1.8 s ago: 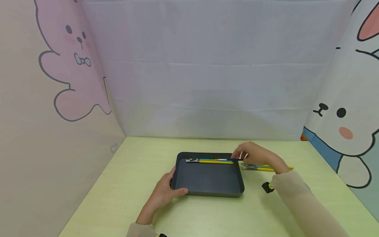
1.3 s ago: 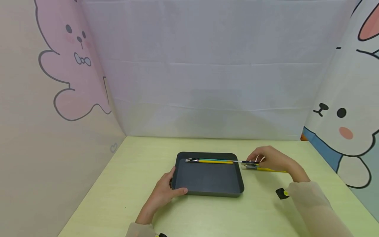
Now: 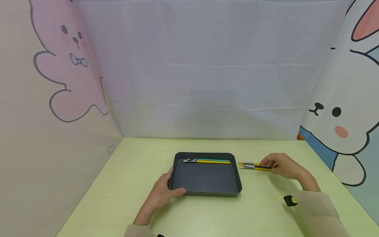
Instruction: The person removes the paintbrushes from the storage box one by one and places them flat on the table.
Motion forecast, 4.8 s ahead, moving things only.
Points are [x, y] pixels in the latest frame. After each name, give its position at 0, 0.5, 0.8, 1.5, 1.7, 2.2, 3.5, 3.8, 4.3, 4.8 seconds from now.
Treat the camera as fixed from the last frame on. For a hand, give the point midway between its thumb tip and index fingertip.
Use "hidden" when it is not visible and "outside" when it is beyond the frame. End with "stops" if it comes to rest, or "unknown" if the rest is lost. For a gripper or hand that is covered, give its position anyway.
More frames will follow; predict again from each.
right hand: [264, 168] [264, 170] [265, 170] [265, 171] [265, 171] [265, 171] [251, 167] [246, 166] [232, 159] [217, 158]

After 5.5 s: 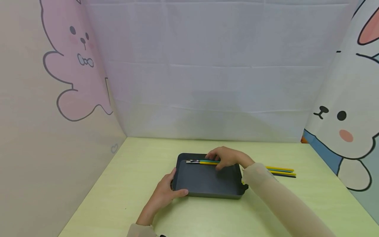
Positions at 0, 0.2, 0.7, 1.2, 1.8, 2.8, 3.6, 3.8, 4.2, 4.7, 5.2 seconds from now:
yellow flat paintbrush: [210, 163] [210, 163] [210, 164] [211, 165] [211, 167] [210, 167] [224, 162] [230, 163] [240, 165] [250, 166] [260, 169]
right hand: [210, 163] [209, 164] [209, 166] [209, 168] [211, 169] [213, 166] [229, 162] [235, 163] [243, 167] [254, 168] [264, 172]

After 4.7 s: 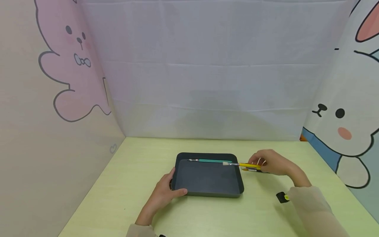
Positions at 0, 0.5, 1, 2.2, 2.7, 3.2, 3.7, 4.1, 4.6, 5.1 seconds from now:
yellow flat paintbrush: [249, 165] [258, 168] [267, 169] [270, 173] stops
right hand: [253, 167] [263, 170] [268, 170] [273, 175] [273, 175] [272, 174] [266, 170] [259, 166] [251, 165] [237, 162]

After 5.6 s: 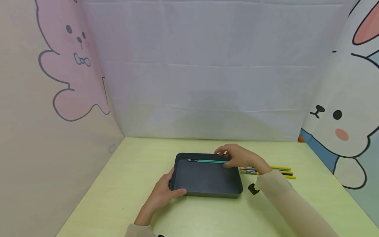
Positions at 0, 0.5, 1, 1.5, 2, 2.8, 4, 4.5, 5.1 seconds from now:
thin teal paintbrush: [209, 161] [209, 161] [209, 161] [209, 162] [210, 165] [210, 168] [218, 165] [233, 166] [252, 170]
right hand: [218, 160] [210, 162] [207, 166] [208, 168] [208, 169] [211, 169] [220, 165] [236, 167] [254, 171]

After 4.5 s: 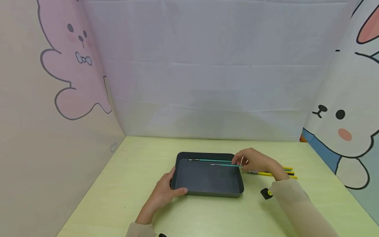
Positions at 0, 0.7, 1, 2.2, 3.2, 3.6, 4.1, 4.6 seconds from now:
thin teal paintbrush: [234, 165] [254, 170] [261, 171] [268, 174] [269, 176] stops
right hand: [237, 166] [255, 171] [263, 173] [269, 176] [274, 177] [272, 176] [262, 170] [240, 162]

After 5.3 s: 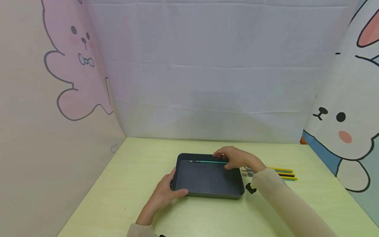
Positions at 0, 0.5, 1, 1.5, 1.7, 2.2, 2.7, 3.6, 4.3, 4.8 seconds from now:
thin teal paintbrush: [211, 162] [211, 162] [210, 162] [212, 166] [212, 168] [213, 170] [213, 170] [221, 164] [236, 163] [248, 164]
right hand: [218, 161] [210, 164] [210, 166] [210, 170] [211, 171] [213, 170] [214, 170] [225, 164] [240, 163] [252, 165]

